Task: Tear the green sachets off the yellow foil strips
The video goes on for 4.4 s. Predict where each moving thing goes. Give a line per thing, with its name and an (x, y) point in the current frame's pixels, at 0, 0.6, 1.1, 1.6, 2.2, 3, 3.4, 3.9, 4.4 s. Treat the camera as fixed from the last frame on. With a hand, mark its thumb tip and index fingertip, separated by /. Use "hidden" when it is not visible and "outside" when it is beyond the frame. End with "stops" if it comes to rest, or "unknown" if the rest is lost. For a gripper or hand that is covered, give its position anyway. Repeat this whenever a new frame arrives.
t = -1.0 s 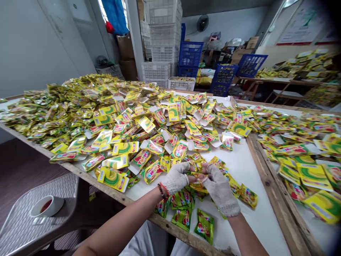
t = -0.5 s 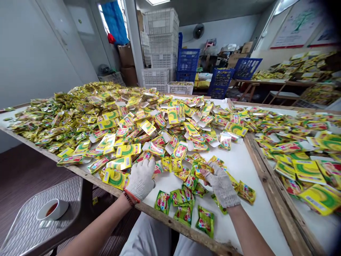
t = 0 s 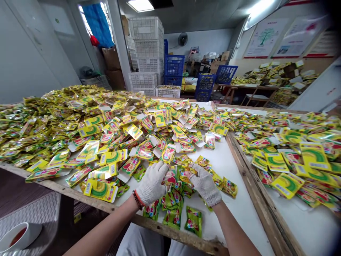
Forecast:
yellow-green printed carton: (170, 176) (182, 176) (179, 178) (264, 148) hidden hidden hidden hidden hidden
yellow-green printed carton: (168, 154) (168, 154) (168, 154) (168, 154) (168, 154) (168, 154) (163, 144) (181, 175) (184, 174)
bunch of yellow and green sachets: hidden hidden hidden hidden (211, 189) (186, 170) (195, 166) (193, 173) (191, 170)
left hand: (167, 184)/(169, 169) (176, 181)/(182, 166) (175, 180)/(181, 166) (177, 170)/(177, 166) (177, 180)/(182, 176) (186, 172)/(181, 166) (171, 160)/(168, 151) (178, 182)/(182, 168) (180, 180)/(182, 165)
right hand: (187, 171)/(185, 167) (190, 172)/(190, 175) (182, 177)/(185, 184) (263, 165)/(246, 159) (215, 190)/(216, 189) (188, 170)/(188, 163) (195, 164)/(194, 163) (192, 172)/(190, 171) (192, 167)/(190, 169)

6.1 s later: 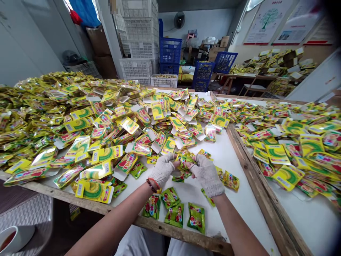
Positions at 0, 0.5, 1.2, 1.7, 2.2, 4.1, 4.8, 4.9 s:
yellow-green printed carton: (169, 146) (169, 146) (172, 150) (179, 164) (176, 164) (268, 131) hidden hidden
bunch of yellow and green sachets: (184, 161) (184, 161) (188, 160) (197, 161) hidden hidden hidden hidden
bunch of yellow sachets: hidden hidden hidden hidden hidden hidden (206, 169) (194, 174)
left hand: (183, 162)/(179, 158) (185, 164)/(180, 160) (181, 162)/(178, 149) (174, 170)/(177, 157) (177, 174)/(174, 161) (188, 155)/(184, 157) (184, 165)/(182, 162) (186, 167)/(185, 164)
right hand: (188, 162)/(190, 162) (186, 162)/(187, 160) (193, 159)/(187, 154) (198, 158)/(195, 153) unknown

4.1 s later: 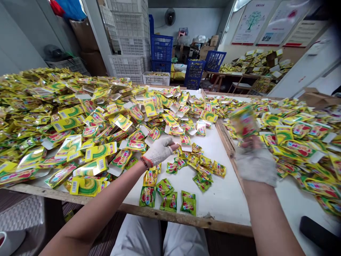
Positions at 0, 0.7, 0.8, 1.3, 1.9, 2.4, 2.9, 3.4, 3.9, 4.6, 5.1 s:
yellow-green printed carton: hidden hidden hidden hidden hidden (166, 147) (175, 161) (176, 161) (175, 159) (175, 158) (175, 156)
bunch of yellow sachets: hidden (196, 160) (185, 164) (179, 160) (191, 152) (193, 150) (187, 156) (186, 157) (185, 158) hidden hidden
left hand: (179, 147)/(176, 150) (176, 157)/(174, 155) (178, 159)/(177, 157) (178, 158)/(175, 155) (160, 148)/(165, 139) (164, 152)/(166, 141) (175, 167)/(175, 155) (176, 168)/(176, 157) (171, 163)/(174, 153) (172, 163)/(175, 153) (175, 156)/(172, 155)
right hand: (251, 143)/(250, 141) (199, 158)/(196, 156) (187, 161)/(186, 160) (178, 160)/(177, 155) (189, 150)/(188, 147) (191, 148)/(190, 145) (188, 153)/(186, 153) (185, 154)/(184, 153) (186, 155)/(188, 160) (182, 159)/(179, 160) (184, 155)/(182, 156)

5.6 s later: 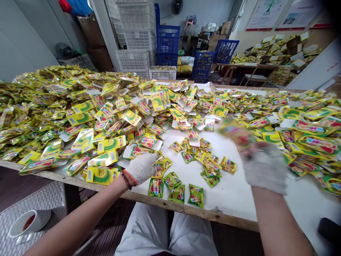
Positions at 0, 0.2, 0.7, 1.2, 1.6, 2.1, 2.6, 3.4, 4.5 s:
yellow-green printed carton: (149, 142) (149, 142) (149, 142) (149, 142) (160, 141) (178, 156) (179, 154) (180, 157) hidden
bunch of yellow and green sachets: hidden (164, 166) (175, 162) (179, 156) (192, 147) (189, 154) (188, 153) hidden hidden
left hand: (160, 167)/(157, 162) (159, 171)/(162, 164) (170, 155)/(168, 155) (168, 151)/(170, 148) (161, 147)/(165, 135) (176, 162)/(180, 149) (177, 159)/(180, 145) (184, 160)/(184, 154) (168, 146)/(165, 146)
right hand: (250, 146)/(253, 146) (226, 152)/(228, 150) (178, 164)/(181, 161) (178, 156)/(178, 153) (190, 145)/(189, 144) (190, 152)/(188, 152) (189, 150)/(190, 151) (183, 157)/(183, 163) (187, 160)/(187, 158)

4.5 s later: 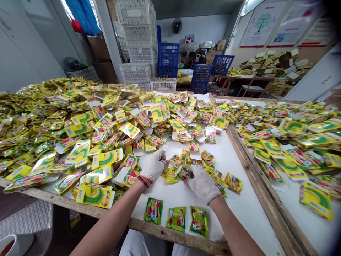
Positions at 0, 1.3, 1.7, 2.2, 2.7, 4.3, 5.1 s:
yellow-green printed carton: hidden hidden hidden (158, 165) (183, 179) (182, 169) hidden
bunch of yellow and green sachets: (184, 172) (181, 169) (179, 174) (192, 168) hidden hidden hidden
left hand: (167, 160)/(164, 161) (181, 167)/(177, 160) (172, 177)/(173, 165) (161, 171)/(157, 153) (178, 187)/(185, 170) (178, 178)/(181, 162) (166, 153)/(166, 153)
right hand: (188, 176)/(188, 173) (184, 166)/(186, 166) (180, 172)/(180, 168) (191, 165)/(191, 158) unknown

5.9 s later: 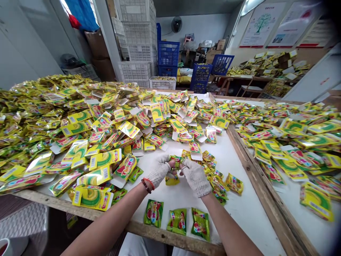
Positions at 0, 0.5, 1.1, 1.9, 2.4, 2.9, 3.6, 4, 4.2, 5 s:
yellow-green printed carton: hidden hidden hidden hidden (153, 184) (173, 169) (176, 172) (178, 172) (174, 170) hidden
bunch of yellow and green sachets: (177, 163) (180, 159) (177, 169) (179, 175) (182, 168) (187, 167) (186, 171) hidden hidden hidden
left hand: (178, 161)/(176, 164) (181, 160)/(178, 165) (174, 168)/(172, 170) (147, 173)/(143, 159) (142, 188)/(157, 171) (171, 177)/(170, 163) (171, 180)/(173, 167) (172, 181)/(174, 167) (177, 177)/(173, 165) (177, 161)/(175, 160)
right hand: (180, 165)/(182, 172) (185, 158)/(183, 161) (181, 173)/(181, 172) (179, 171)/(178, 171) (184, 166)/(183, 161) (190, 163)/(189, 159) (186, 169)/(184, 166) (181, 173)/(181, 175) (179, 174)/(183, 178) (225, 179)/(224, 181)

